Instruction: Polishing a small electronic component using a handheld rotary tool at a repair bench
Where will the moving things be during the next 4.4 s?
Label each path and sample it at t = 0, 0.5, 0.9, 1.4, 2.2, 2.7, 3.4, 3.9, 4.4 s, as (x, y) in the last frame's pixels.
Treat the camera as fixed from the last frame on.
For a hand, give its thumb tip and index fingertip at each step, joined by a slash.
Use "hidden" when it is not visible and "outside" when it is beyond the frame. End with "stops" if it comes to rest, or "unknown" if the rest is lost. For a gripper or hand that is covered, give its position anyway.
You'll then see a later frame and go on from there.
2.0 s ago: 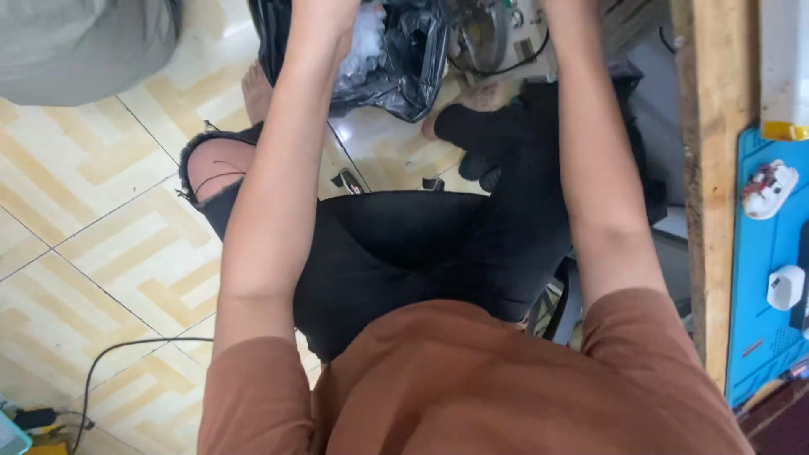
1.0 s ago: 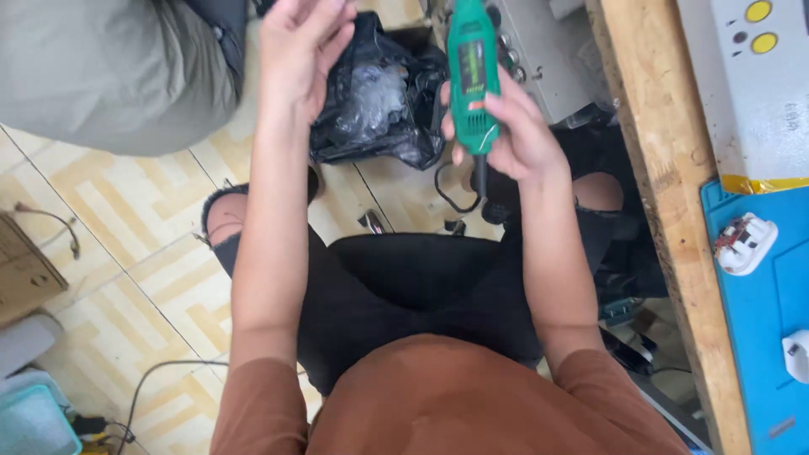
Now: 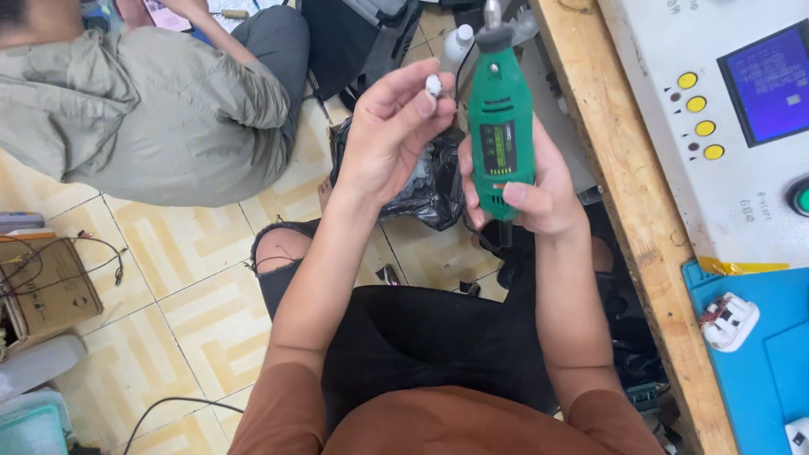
green handheld rotary tool: (499, 129) (498, 185) (526, 179) (517, 208) (513, 217) stops
small white earbud component: (434, 86) (435, 106) (452, 108) (477, 132) (482, 149) (485, 153) stops
left hand: (430, 104)/(433, 63) (434, 119)/(438, 85) (447, 123)/(455, 92) (474, 143)/(483, 117) (481, 162)/(487, 136) (485, 164)/(489, 139) stops
right hand: (502, 190)/(483, 124) (496, 241)/(484, 146) (508, 193)/(519, 150) (509, 198)/(482, 154) (503, 218)/(489, 163) (500, 220)/(488, 167) stops

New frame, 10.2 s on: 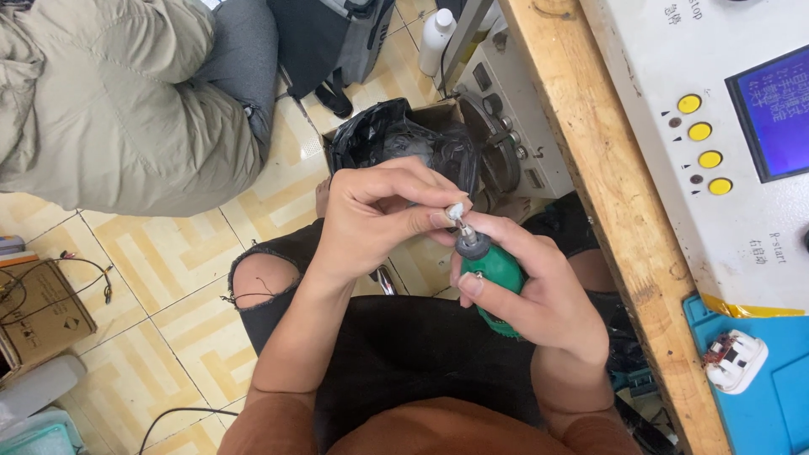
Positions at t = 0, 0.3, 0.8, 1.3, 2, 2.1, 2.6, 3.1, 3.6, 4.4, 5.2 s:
green handheld rotary tool: (490, 278) (492, 278) (492, 278) (491, 280) (493, 277) (493, 277) (494, 272) (478, 193) (452, 174) (449, 177) (484, 281)
small white earbud component: (455, 211) (457, 211) (456, 211) (454, 211) (455, 209) (455, 208) (458, 201) (351, 81) (356, 84) (365, 89) (442, 204)
left hand: (452, 222)/(455, 202) (454, 223)/(456, 202) (454, 221)/(455, 201) (451, 221)/(455, 203) (454, 218)/(457, 200) (452, 220)/(455, 201) (456, 211)/(460, 189) (354, 96)/(355, 75) (339, 100)/(335, 94) (366, 104)/(367, 83) (445, 215)/(446, 194)
right hand: (461, 282)/(452, 225) (463, 280)/(453, 223) (464, 282)/(455, 224) (463, 285)/(453, 224) (466, 281)/(457, 225) (466, 283)/(458, 225) (469, 272)/(460, 215) (479, 135)/(459, 148) (445, 171)/(444, 141) (440, 196)/(447, 124) (464, 290)/(452, 218)

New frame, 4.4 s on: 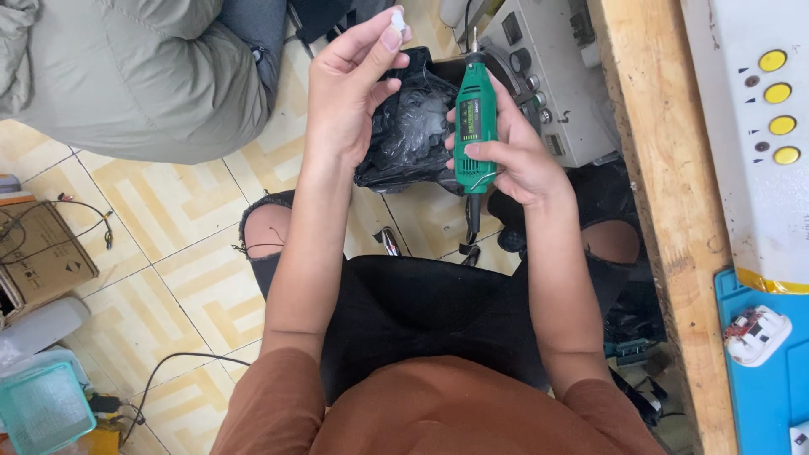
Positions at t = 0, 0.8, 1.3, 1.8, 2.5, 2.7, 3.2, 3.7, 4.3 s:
green handheld rotary tool: (475, 129) (520, 233) (522, 241) (524, 236) stops
small white earbud component: (397, 20) (487, 147) (491, 165) stops
left hand: (398, 37)/(398, 14) (487, 160)/(493, 135) (488, 177)/(492, 151) stops
right hand: (466, 149)/(478, 71) (498, 242)/(492, 165) (501, 246)/(496, 173) (503, 240)/(496, 169) (500, 241)/(487, 174) stops

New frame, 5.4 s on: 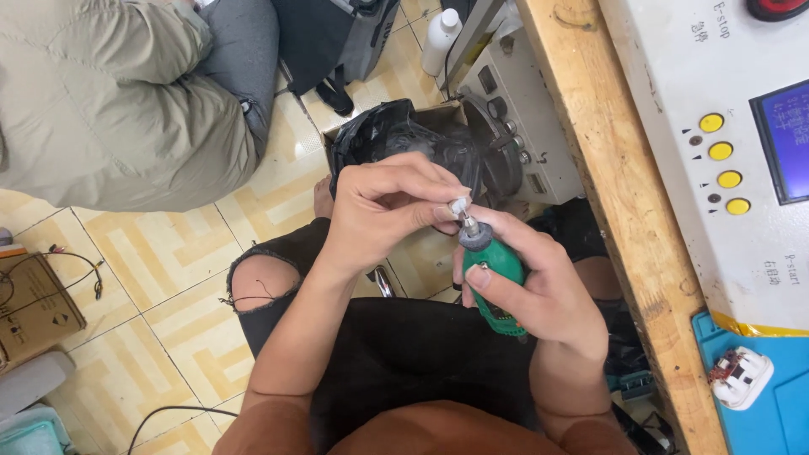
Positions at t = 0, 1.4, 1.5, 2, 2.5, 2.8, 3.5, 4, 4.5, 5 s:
green handheld rotary tool: (493, 273) (491, 273) (492, 273) (492, 275) (493, 274) (493, 274) (492, 275) (492, 271) (475, 181) (460, 180)
small white earbud component: (459, 205) (458, 202) (459, 202) (460, 203) (462, 204) (461, 204) (460, 206) (456, 197) (357, 93) (399, 109)
left hand: (454, 216)/(456, 196) (455, 214)/(456, 194) (454, 214)/(457, 194) (454, 216)/(458, 197) (455, 216)/(459, 197) (454, 216)/(457, 196) (454, 217)/(456, 197) (453, 206)/(454, 187) (357, 101)/(353, 86) (397, 121)/(398, 103)
right hand: (470, 274)/(453, 217) (467, 273)/(450, 217) (468, 273)/(452, 216) (470, 276)/(456, 217) (470, 275)/(456, 218) (469, 276)/(456, 218) (471, 276)/(458, 216) (471, 273)/(456, 212) (472, 162)/(458, 141) (459, 197)/(459, 132)

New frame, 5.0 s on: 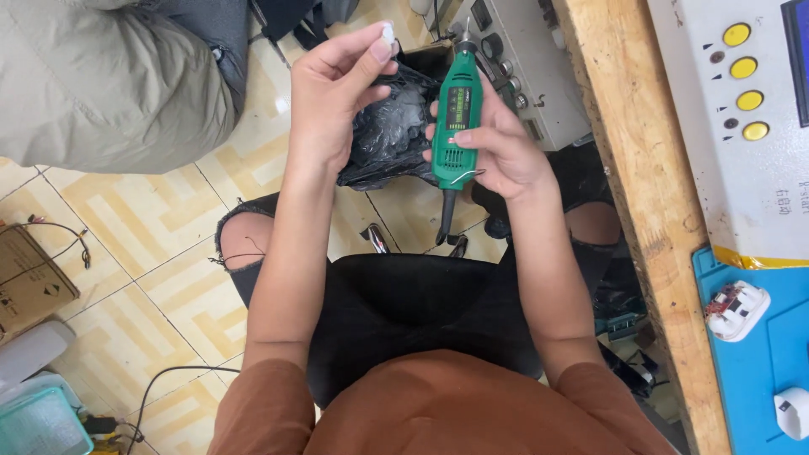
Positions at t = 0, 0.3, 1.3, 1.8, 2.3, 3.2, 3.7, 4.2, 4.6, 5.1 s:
green handheld rotary tool: (456, 118) (480, 115) (440, 116) (457, 117) (467, 105) (468, 121) (547, 219) (575, 222) (488, 149) (498, 161)
small white earbud component: (388, 34) (444, 122) (410, 33) (427, 54) (401, 34) (407, 38) (417, 53) (427, 68) (436, 80) (466, 84)
left hand: (387, 49)/(386, 28) (446, 125)/(442, 95) (410, 43)/(411, 20) (432, 56)/(428, 42) (405, 41)/(402, 22) (406, 54)/(413, 23) (555, 119)/(558, 108) unknown
right hand: (456, 136)/(454, 64) (492, 76)/(463, 61) (438, 81)/(438, 86) (452, 81)/(442, 95) (469, 100)/(468, 51) (474, 134)/(471, 57) (548, 204)/(549, 158) (562, 219)/(596, 139) (477, 182)/(496, 83) (488, 193)/(513, 101)

